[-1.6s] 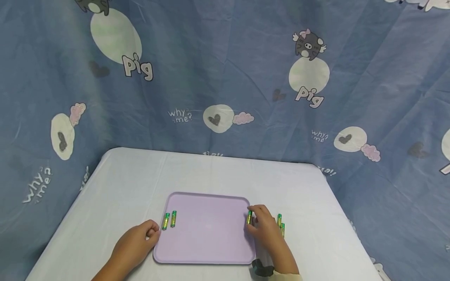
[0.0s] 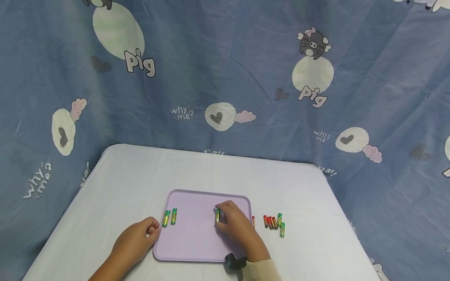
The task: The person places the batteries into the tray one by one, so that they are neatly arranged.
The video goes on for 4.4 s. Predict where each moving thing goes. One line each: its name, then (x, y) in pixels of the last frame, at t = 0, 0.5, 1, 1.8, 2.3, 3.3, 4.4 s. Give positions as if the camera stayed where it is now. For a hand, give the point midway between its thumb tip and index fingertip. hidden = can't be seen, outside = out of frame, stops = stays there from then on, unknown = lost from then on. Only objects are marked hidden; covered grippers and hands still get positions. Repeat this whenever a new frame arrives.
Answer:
green and gold battery: (217, 216) (213, 215) (209, 215) (201, 214) (195, 214) (185, 213) (177, 215)
right hand: (209, 214) (205, 213) (202, 214) (194, 213) (188, 213) (177, 213) (169, 214)

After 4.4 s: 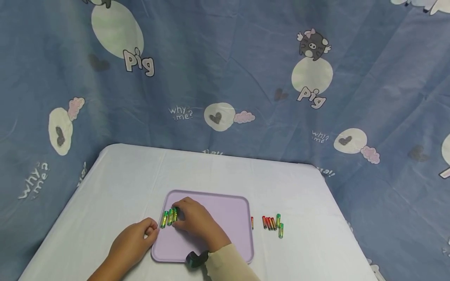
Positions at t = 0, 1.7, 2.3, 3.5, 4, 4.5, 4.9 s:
right hand: (167, 214) (164, 217) (169, 216) (190, 213) (201, 211) (216, 208) (224, 208)

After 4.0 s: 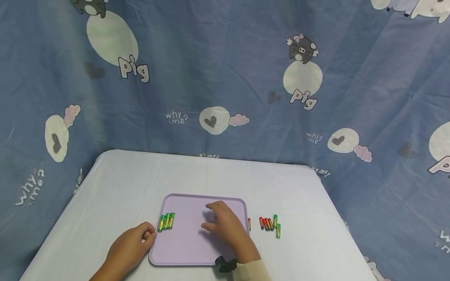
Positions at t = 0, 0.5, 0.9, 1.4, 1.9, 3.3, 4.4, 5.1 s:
right hand: (198, 214) (213, 210) (221, 210) (236, 209) (245, 211) (266, 225) (267, 224) (267, 221)

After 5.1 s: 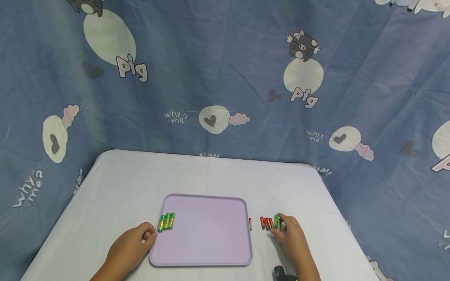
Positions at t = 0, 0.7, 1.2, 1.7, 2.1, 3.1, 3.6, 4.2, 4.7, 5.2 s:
green and gold battery: (279, 224) (265, 221) (256, 218) (248, 214) (240, 212) (224, 211) (217, 210) (208, 210) (200, 210) (192, 211)
right hand: (268, 220) (253, 217) (244, 215) (236, 212) (229, 210) (212, 209) (206, 209) (196, 209) (189, 210) (181, 211)

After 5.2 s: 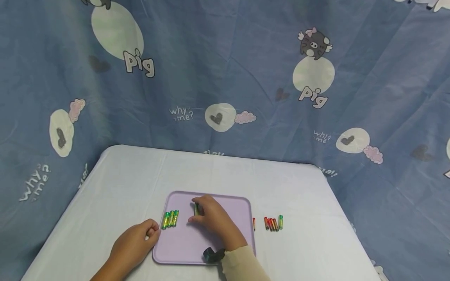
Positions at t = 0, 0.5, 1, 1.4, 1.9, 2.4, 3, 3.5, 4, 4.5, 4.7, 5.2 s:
green and gold battery: (196, 209) (189, 211) (185, 212) (184, 212) (182, 213) (179, 216) stops
right hand: (185, 209) (177, 211) (172, 213) (171, 213) (170, 215) (170, 216) (170, 215) (172, 215) (183, 213) (195, 212) (197, 212) (207, 212)

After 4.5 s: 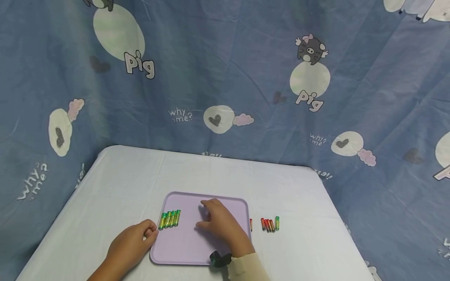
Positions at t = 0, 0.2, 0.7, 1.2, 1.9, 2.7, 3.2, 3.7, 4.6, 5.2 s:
right hand: (193, 213) (195, 212) (205, 212) (218, 211) (240, 211) (262, 219) (266, 224) stops

